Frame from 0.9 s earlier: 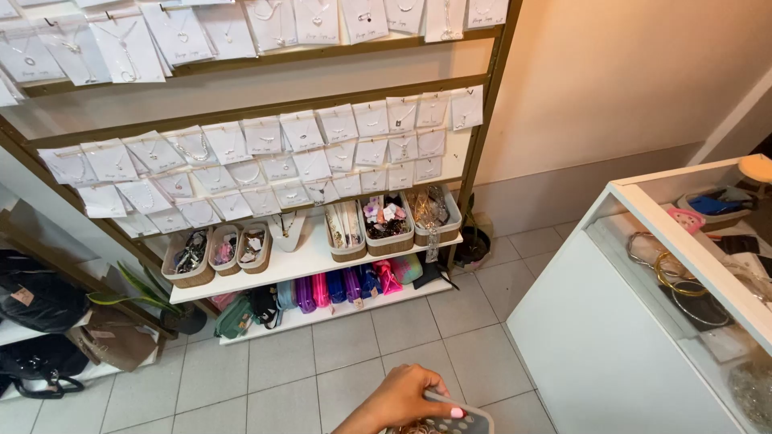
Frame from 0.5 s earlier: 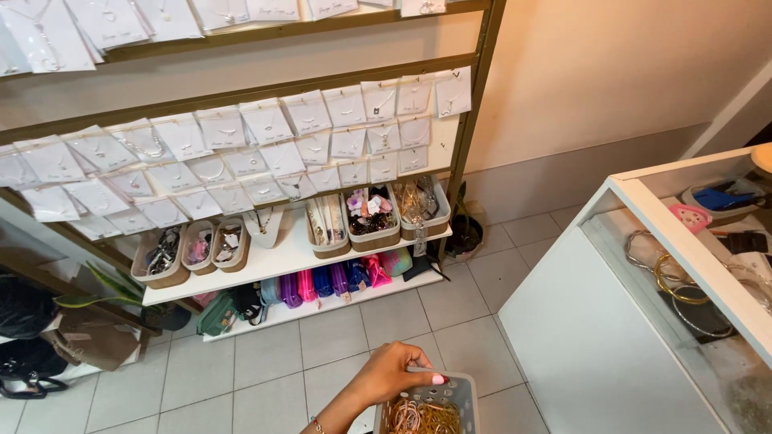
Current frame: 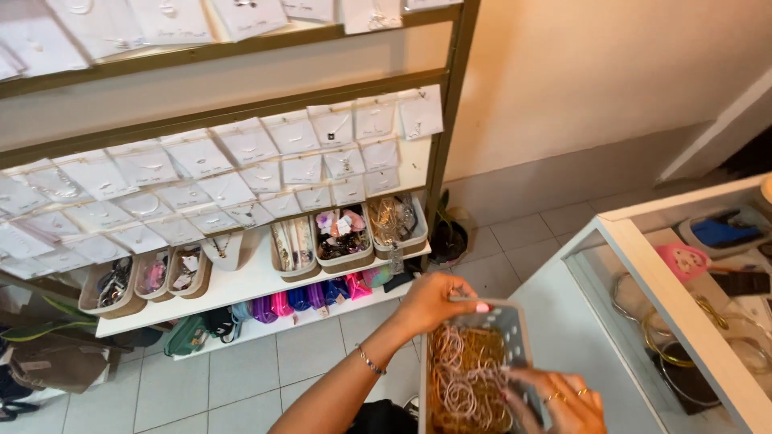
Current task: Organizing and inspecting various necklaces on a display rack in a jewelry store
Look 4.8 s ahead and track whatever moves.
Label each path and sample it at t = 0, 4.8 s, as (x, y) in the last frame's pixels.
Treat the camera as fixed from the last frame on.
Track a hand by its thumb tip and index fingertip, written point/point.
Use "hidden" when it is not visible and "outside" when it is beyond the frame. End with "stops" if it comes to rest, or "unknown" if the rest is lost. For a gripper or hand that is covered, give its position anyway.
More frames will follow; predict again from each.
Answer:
left hand: (485, 308)/(476, 305) (460, 299)/(462, 302)
right hand: (517, 381)/(520, 357) (488, 322)/(493, 324)

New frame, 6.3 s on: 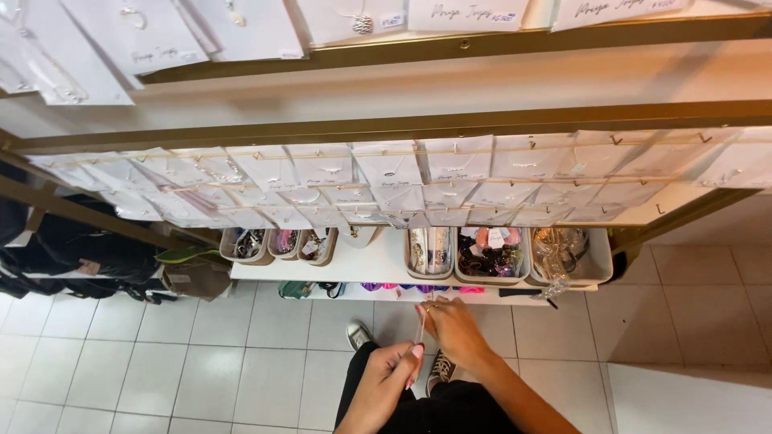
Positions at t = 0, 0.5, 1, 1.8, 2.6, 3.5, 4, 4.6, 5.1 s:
beige rubber band: (422, 328) (428, 290) (416, 277) hidden hidden hidden hidden hidden hidden
left hand: (420, 345)/(409, 383) (405, 302)/(386, 322) (425, 284)/(424, 282) (452, 231)/(441, 248) (428, 228)/(424, 234) (450, 251)/(445, 260) (423, 233)/(419, 243) (442, 262)/(442, 267) (411, 285)/(407, 281)
right hand: (415, 311)/(427, 330) (461, 263)/(467, 275) (446, 246)/(465, 236) (450, 242)/(455, 242) (458, 242)/(471, 234) (467, 246)/(471, 246) (445, 266)/(453, 242) (479, 234)/(476, 235) (426, 241)/(448, 234)

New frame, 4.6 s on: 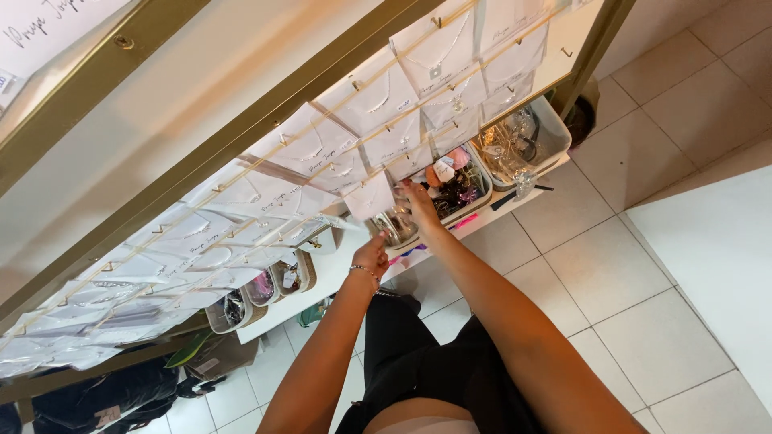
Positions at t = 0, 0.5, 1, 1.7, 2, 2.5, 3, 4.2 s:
left hand: (383, 232)/(388, 236) (371, 269)/(370, 265) (316, 281)/(323, 285) (302, 263)/(303, 259) (308, 222)/(309, 218) (299, 220)/(304, 228) (303, 219)/(308, 224) (304, 222)/(309, 222)
right hand: (401, 184)/(405, 184) (354, 223)/(373, 201) (311, 259)/(323, 241) (331, 223)/(346, 212) (329, 230)/(345, 207) (318, 211)/(329, 213) stops

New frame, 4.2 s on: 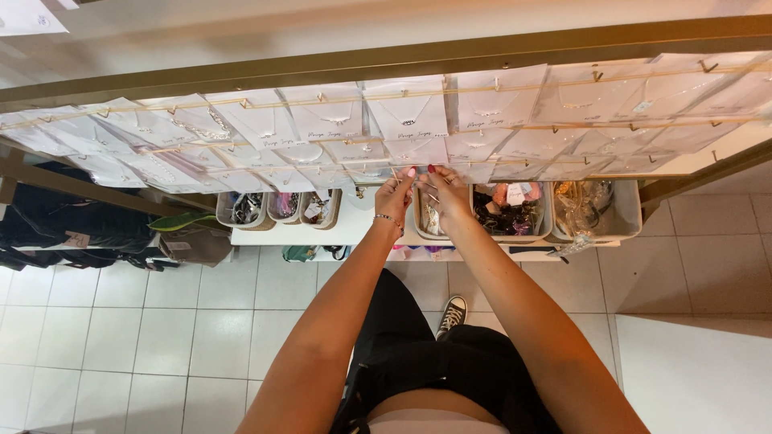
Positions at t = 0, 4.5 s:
right hand: (429, 169)/(434, 169) (152, 183)/(157, 177)

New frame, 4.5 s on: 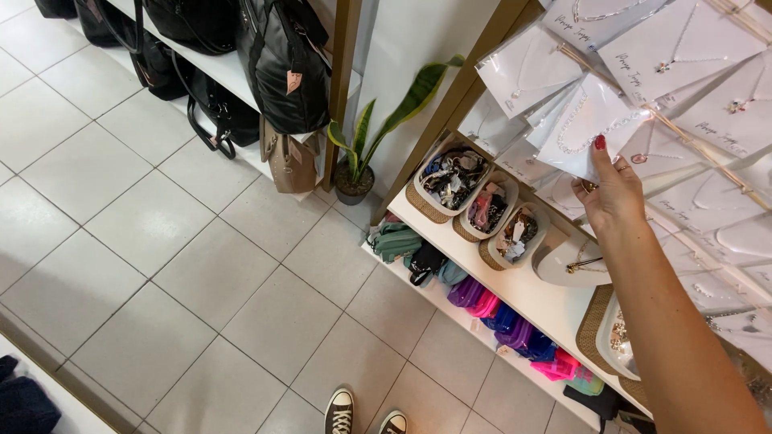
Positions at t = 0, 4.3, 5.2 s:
white card with small pendant necklace: (521, 72) (564, 77) (579, 53)
right hand: (594, 143)/(601, 142) (570, 79)/(567, 109) (639, 20)/(649, 10)

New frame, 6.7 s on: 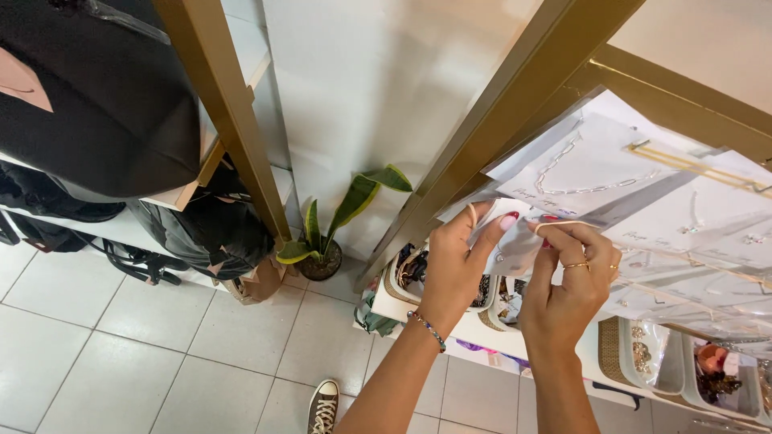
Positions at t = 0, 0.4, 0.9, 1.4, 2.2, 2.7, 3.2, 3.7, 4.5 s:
white card with small pendant necklace: (511, 239) (514, 236) (479, 255) (384, 391) outside outside outside outside outside
left hand: (506, 220)/(500, 204) (509, 204)/(518, 205) (474, 237)/(452, 259) (372, 376)/(374, 371) (353, 430)/outside outside outside outside outside
right hand: (555, 239)/(536, 226) (561, 245)/(551, 232) (556, 226)/(552, 220) (525, 198)/(529, 202) (443, 209)/(442, 206) (489, 262)/(499, 274) (481, 261)/(455, 234) (473, 296)/(498, 261) (502, 268)/(470, 244)

